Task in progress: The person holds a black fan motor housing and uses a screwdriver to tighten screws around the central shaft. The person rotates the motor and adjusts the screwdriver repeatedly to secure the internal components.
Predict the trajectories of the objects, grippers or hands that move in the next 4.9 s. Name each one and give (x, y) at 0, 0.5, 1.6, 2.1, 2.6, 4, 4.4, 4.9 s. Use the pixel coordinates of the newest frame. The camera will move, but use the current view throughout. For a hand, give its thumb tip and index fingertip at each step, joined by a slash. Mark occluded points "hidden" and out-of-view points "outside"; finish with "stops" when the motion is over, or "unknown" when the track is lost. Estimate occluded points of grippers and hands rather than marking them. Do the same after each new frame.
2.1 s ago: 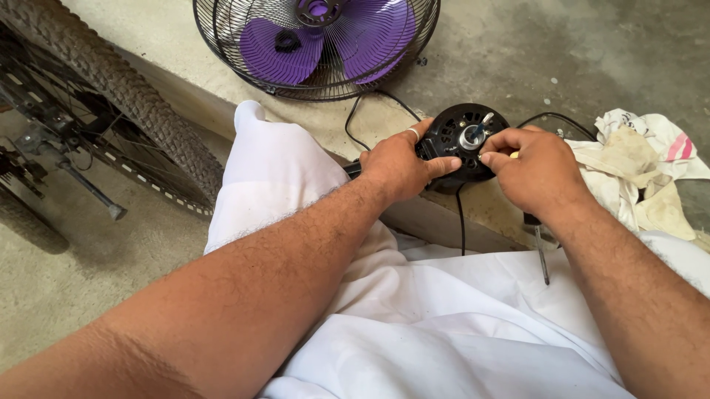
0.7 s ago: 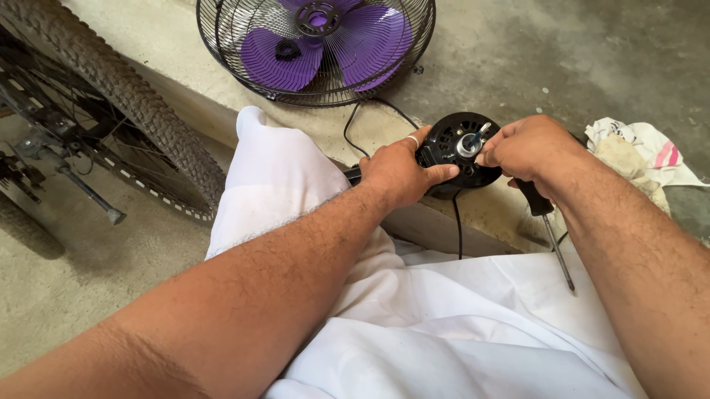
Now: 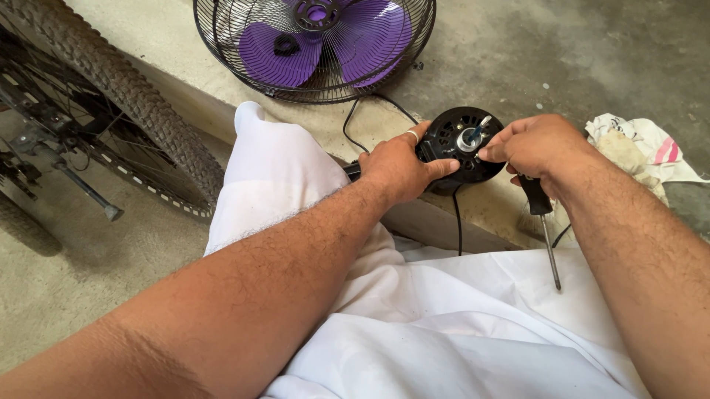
screwdriver with brown, black and yellow handle: (539, 205) (543, 201) (543, 96) (541, 96) (541, 101) (558, 106) (553, 107) (550, 107)
left hand: (459, 169)/(422, 125) (459, 168)/(422, 121) (476, 164)/(469, 121) (476, 166)/(471, 123) (475, 162)/(474, 123) (475, 163)/(470, 151) stops
right hand: (483, 156)/(492, 155) (507, 140)/(503, 139) (570, 38)/(560, 34) (567, 35)/(557, 35) (571, 44)/(560, 39) (599, 43)/(596, 38) (594, 45)/(587, 45) (587, 48)/(583, 45)

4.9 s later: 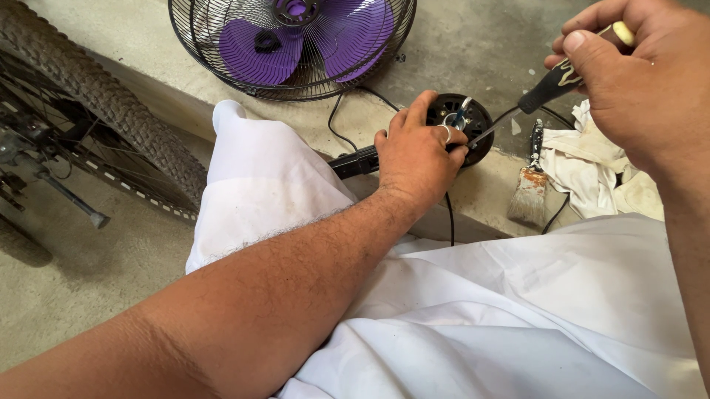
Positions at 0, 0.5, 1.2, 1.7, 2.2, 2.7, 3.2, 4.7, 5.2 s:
screwdriver with brown, black and yellow handle: (538, 96) (521, 104) (523, 94) (531, 94) (547, 90) (548, 104) (549, 103) (530, 105) (527, 105)
left hand: (464, 157)/(463, 144) (462, 154)/(462, 141) (452, 148)/(446, 134) (454, 152)/(448, 140) (455, 153)/(445, 140) (462, 155)/(454, 138) (463, 151)/(455, 141) (449, 152)/(441, 140) (450, 143)/(443, 138)
right hand: (573, 36)/(570, 33) (532, 75)/(544, 50) (547, 91)/(564, 48) (555, 85)/(574, 47) (581, 75)/(604, 36) (590, 86)/(610, 58) (591, 87)/(613, 58) (562, 94)/(584, 57) (558, 98)/(580, 62)

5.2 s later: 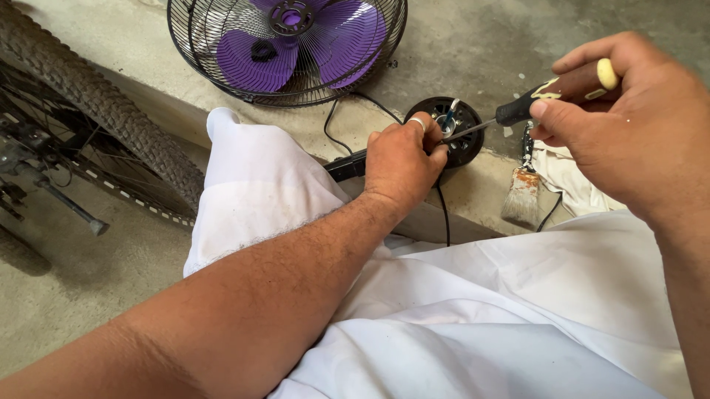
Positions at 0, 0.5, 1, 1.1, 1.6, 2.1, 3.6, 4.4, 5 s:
screwdriver with brown, black and yellow handle: (515, 111) (518, 109) (513, 108) (513, 108) (511, 109) (516, 105) (509, 102) (487, 98) (485, 91)
left hand: (443, 149)/(435, 144) (441, 147)/(444, 134) (444, 148)/(444, 137) (443, 148)/(442, 133) (439, 146)/(441, 134) (439, 148)/(441, 135) (441, 151)/(440, 136) (457, 140)/(443, 106) (482, 115)/(468, 103)
right hand: (543, 104)/(564, 68) (547, 101)/(568, 65) (540, 101)/(556, 65) (540, 104)/(556, 64) (535, 105)/(551, 66) (542, 99)/(561, 59) (529, 95)/(542, 58) (482, 81)/(531, 65) (501, 77)/(491, 21)

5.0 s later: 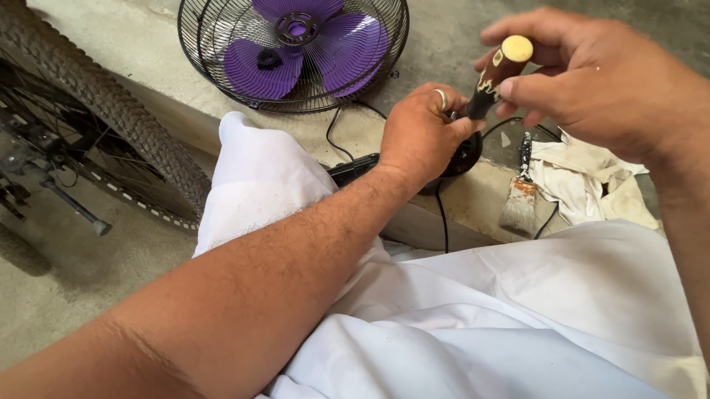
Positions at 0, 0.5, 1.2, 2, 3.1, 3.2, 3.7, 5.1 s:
left hand: (479, 125)/(466, 114) (477, 130)/(469, 124) (472, 129)/(471, 122) (467, 135)/(469, 126) (452, 154)/(446, 140) (452, 153)/(448, 140) (455, 150)/(451, 142) (469, 137)/(470, 129)
right hand: (495, 88)/(485, 38) (499, 78)/(496, 45) (497, 72)/(502, 41) (489, 78)/(480, 33) (499, 84)/(491, 39) (503, 80)/(488, 40) (494, 90)/(478, 55) (491, 85)/(483, 48)

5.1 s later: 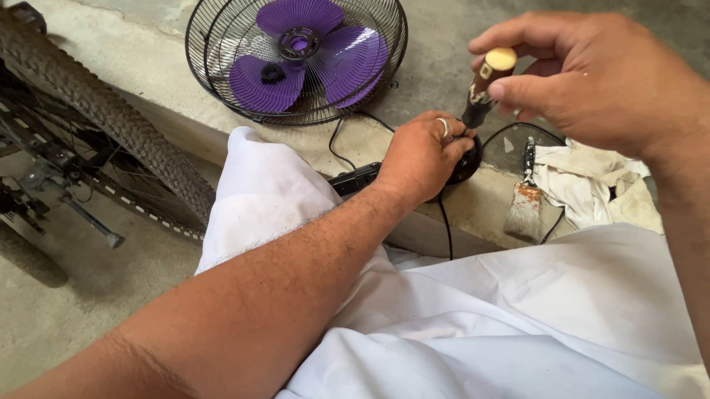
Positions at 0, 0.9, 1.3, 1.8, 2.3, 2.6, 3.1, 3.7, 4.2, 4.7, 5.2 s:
screwdriver with brown, black and yellow handle: (476, 111) (480, 107) (484, 108) (484, 108) (489, 108) (488, 108) (489, 102) (489, 106) (496, 103) (494, 104) (485, 105)
left hand: (468, 144)/(469, 135) (472, 135)/(471, 133) (472, 139)/(471, 137) (470, 140)/(472, 137) (472, 140)/(473, 137) (470, 139)/(473, 136) (428, 166)/(433, 160) (447, 174)/(447, 157) (442, 169)/(443, 157) stops
right hand: (486, 93)/(476, 56) (483, 102)/(471, 41) (503, 98)/(494, 67) (491, 106)/(486, 52) (505, 95)/(485, 58) (502, 93)/(492, 49) (508, 76)/(502, 45) (510, 78)/(507, 54) (525, 78)/(520, 54) (519, 76)/(513, 54) (505, 81)/(504, 59)

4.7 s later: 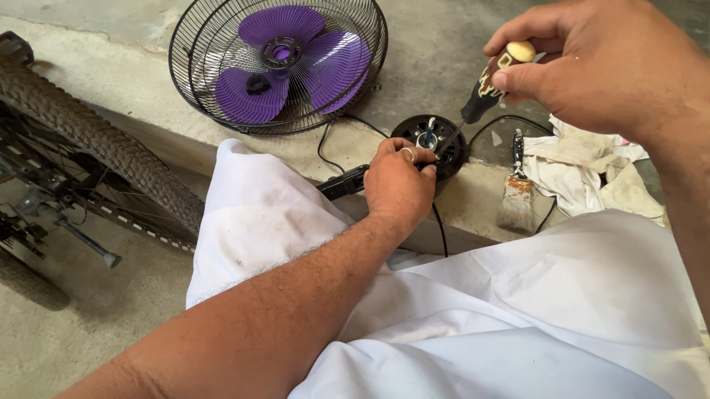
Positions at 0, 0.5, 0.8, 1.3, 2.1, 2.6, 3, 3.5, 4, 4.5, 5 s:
screwdriver with brown, black and yellow handle: (477, 105) (468, 107) (465, 105) (459, 118) (459, 120) (463, 117) (461, 119) (460, 116) (461, 113) (454, 110) (469, 119)
black fan motor housing: (428, 151) (427, 150) (428, 150) (426, 150) (428, 164) (431, 163) (431, 164) (429, 164) (431, 162) (431, 163) (427, 166)
left hand: (432, 170)/(432, 160) (434, 167)/(429, 160) (437, 167)/(430, 162) (437, 160)/(432, 157) (457, 153)/(451, 145) (461, 148)/(449, 146) (456, 146)/(447, 146) (450, 146)/(445, 144) (452, 145)/(447, 145) (452, 145)/(444, 145) (436, 132)/(446, 116)
right hand: (499, 77)/(492, 55) (486, 83)/(484, 60) (473, 81)/(483, 64) (448, 105)/(468, 91) (469, 124)/(445, 92) (470, 111)/(458, 84) (468, 109)/(489, 83) (475, 108)/(475, 62) (468, 114)/(466, 65) (476, 115)/(484, 79) (470, 99)/(522, 80)

